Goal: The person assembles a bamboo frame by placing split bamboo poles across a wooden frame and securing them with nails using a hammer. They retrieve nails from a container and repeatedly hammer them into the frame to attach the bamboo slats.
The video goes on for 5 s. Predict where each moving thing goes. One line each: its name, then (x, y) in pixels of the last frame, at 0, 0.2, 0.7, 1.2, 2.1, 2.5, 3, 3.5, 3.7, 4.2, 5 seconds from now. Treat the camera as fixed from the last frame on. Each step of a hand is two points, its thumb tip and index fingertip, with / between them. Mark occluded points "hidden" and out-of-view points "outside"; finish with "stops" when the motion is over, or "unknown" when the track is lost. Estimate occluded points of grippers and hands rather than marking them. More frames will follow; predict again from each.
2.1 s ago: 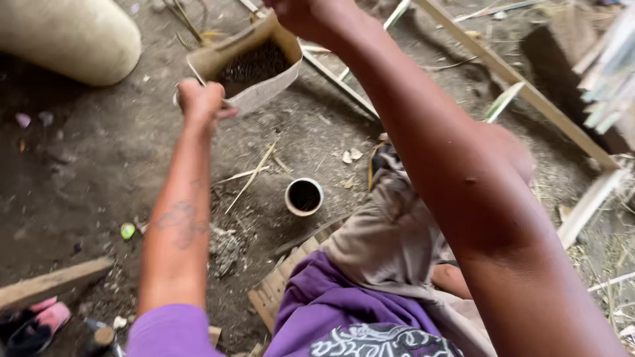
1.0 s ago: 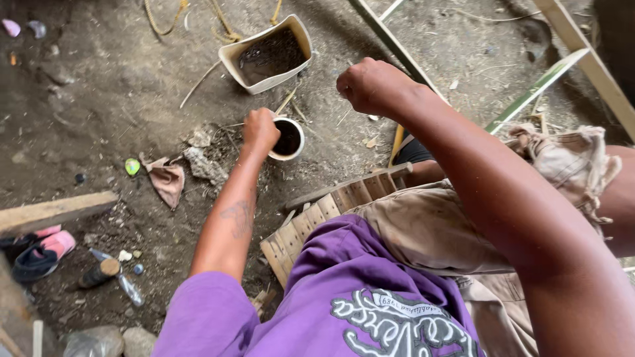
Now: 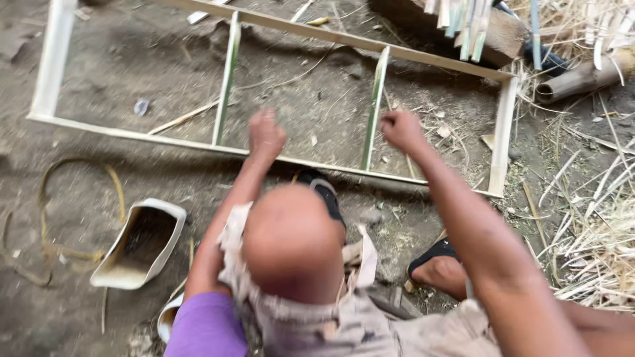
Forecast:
ladder-like bamboo frame: (293, 97) (298, 98) (325, 102) (341, 111) stops
left hand: (269, 122)/(267, 106) (228, 113)/(210, 102) (251, 117)/(246, 117) (324, 87)/(319, 82) outside unknown
right hand: (378, 121)/(374, 120) (360, 140)/(372, 139) (384, 149)/(392, 150) (425, 161)/(428, 156) outside outside outside outside outside outside outside

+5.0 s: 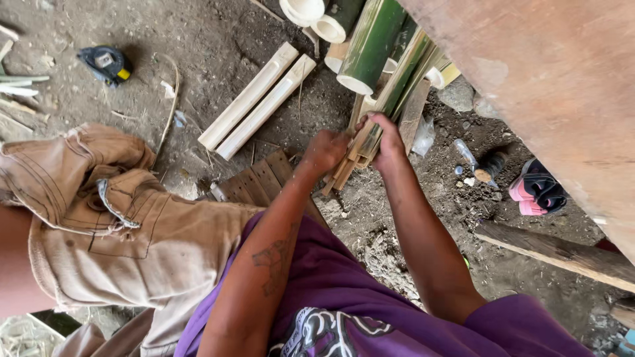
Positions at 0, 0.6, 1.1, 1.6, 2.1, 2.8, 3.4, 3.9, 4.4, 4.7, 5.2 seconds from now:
bundle of split green bamboo slats: (412, 69) (340, 57) (246, 44) outside outside outside outside outside outside outside outside
left hand: (350, 131)/(348, 152) (279, 152)/(259, 136) (1, 204)/(1, 170) outside outside outside outside outside (51, 337)/outside (49, 346)/outside (56, 331)/outside
right hand: (369, 113)/(364, 114) (287, 105)/(261, 117) (312, 0)/outside outside outside (29, 332)/outside outside outside outside outside outside

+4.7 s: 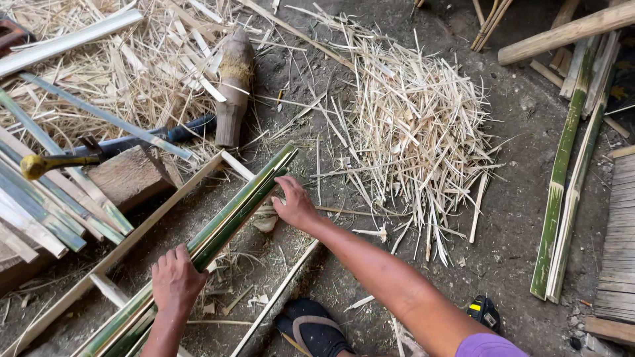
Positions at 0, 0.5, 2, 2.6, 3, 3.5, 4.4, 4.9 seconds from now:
bundle of split green bamboo slats: (147, 302) (112, 346) (108, 345) outside outside outside outside outside
black and yellow claw hammer: (62, 161) (62, 161) (62, 161) (62, 161) (62, 161) (62, 161) (93, 165) outside
left hand: (204, 273)/(179, 248) (219, 277)/(184, 241) (221, 258)/(179, 227) (204, 279)/(178, 251) (191, 291)/(145, 273) (188, 324)/(174, 323) (171, 291)/(163, 297) outside
right hand: (275, 200)/(279, 177) (294, 148)/(305, 135) (272, 122)/(272, 111) (272, 162)/(275, 164) (279, 162)/(279, 167) (263, 185)/(283, 157) (133, 184)/(121, 175) (150, 347)/(161, 322)

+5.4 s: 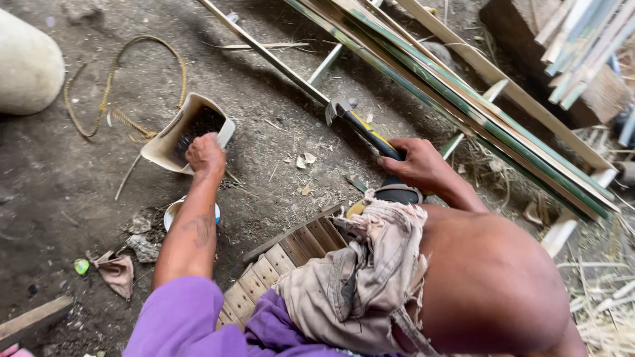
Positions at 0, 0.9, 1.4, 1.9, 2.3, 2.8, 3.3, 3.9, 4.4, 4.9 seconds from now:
cut white plastic nail container: (189, 132) (318, 150) stops
bundle of split green bamboo slats: (412, 67) (412, 67) (412, 67) (412, 67) (414, 83) (413, 81) (415, 82) (417, 81) (412, 79) (410, 79)
black and yellow claw hammer: (365, 131) (387, 161) (517, 192) (561, 267) stops
left hand: (222, 145)/(218, 139) (341, 141)/(337, 139) (432, 146)/(428, 143) (477, 192)/(473, 191) (446, 97)/(449, 95) (450, 103)/(455, 103) (447, 117)/(453, 117) (457, 114)/(456, 113) (471, 83)/(473, 81) (462, 93)/(460, 93)
right hand: (385, 162)/(387, 158) (398, 189)/(398, 186) (489, 213)/(486, 218) (536, 275)/(546, 277) (502, 166)/(518, 155) (477, 163)/(488, 161) (491, 153)/(498, 148) (498, 151)/(507, 147) (505, 132)/(508, 136) (503, 131)/(513, 124)

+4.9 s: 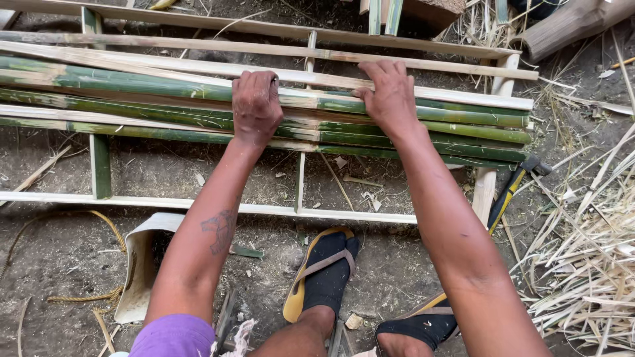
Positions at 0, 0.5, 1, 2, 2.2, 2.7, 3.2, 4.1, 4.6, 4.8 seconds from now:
bundle of split green bamboo slats: (208, 99) (209, 97) (210, 93) (211, 90) (210, 90) (211, 90) (207, 80) (216, 72) stops
thin pale green bamboo slat: hidden hidden hidden hidden hidden (222, 79) (214, 86) (197, 197) (206, 192) (215, 195)
left hand: (277, 74)/(276, 74) (277, 82)/(277, 77) (275, 98)/(277, 93) (275, 88)/(279, 82) (277, 87)/(280, 82) (276, 105)/(277, 99) (284, 131)/(287, 125) (269, 170)/(271, 166) (299, 165)/(299, 163) (381, 180)/(384, 174)
right hand: (354, 85)/(358, 72) (347, 89)/(349, 88) (366, 66)/(362, 75) (345, 87)/(357, 84) (350, 91)/(356, 82) (355, 84)/(346, 81) (371, 110)/(370, 113) (340, 200)/(331, 183) (480, 205)/(494, 192) (496, 201)/(521, 196)

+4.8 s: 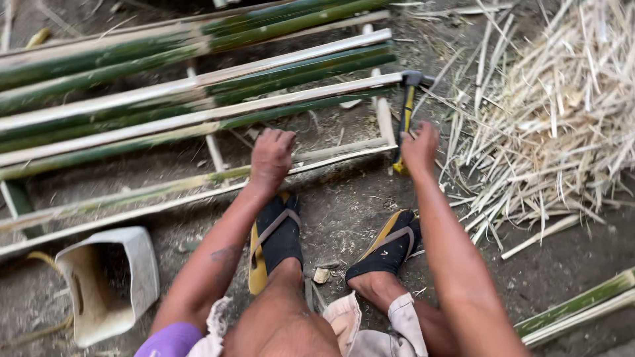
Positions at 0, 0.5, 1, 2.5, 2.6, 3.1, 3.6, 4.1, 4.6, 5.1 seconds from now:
black and yellow claw hammer: (406, 119) (452, 132) (411, 134) (416, 154) (419, 168) (405, 184) (401, 184) (419, 187) (430, 203) (409, 179)
thin pale green bamboo slat: (134, 198) (168, 205) (173, 203) (184, 192) (183, 192) (178, 194) (172, 195) stops
left hand: (293, 140)/(293, 133) (312, 146)/(312, 143) (308, 153)/(310, 145) (375, 141)/(382, 132) (375, 143)/(383, 136) (378, 146)/(380, 143) (371, 156)/(372, 142) stops
right hand: (402, 125)/(420, 113) (438, 138)/(445, 148) (390, 136)/(394, 138) (410, 177)/(418, 157) (413, 194)/(409, 183) (410, 207)/(411, 214) (401, 204)/(403, 213) (423, 219)/(416, 227) (421, 212)/(419, 208) (410, 202)/(409, 205)

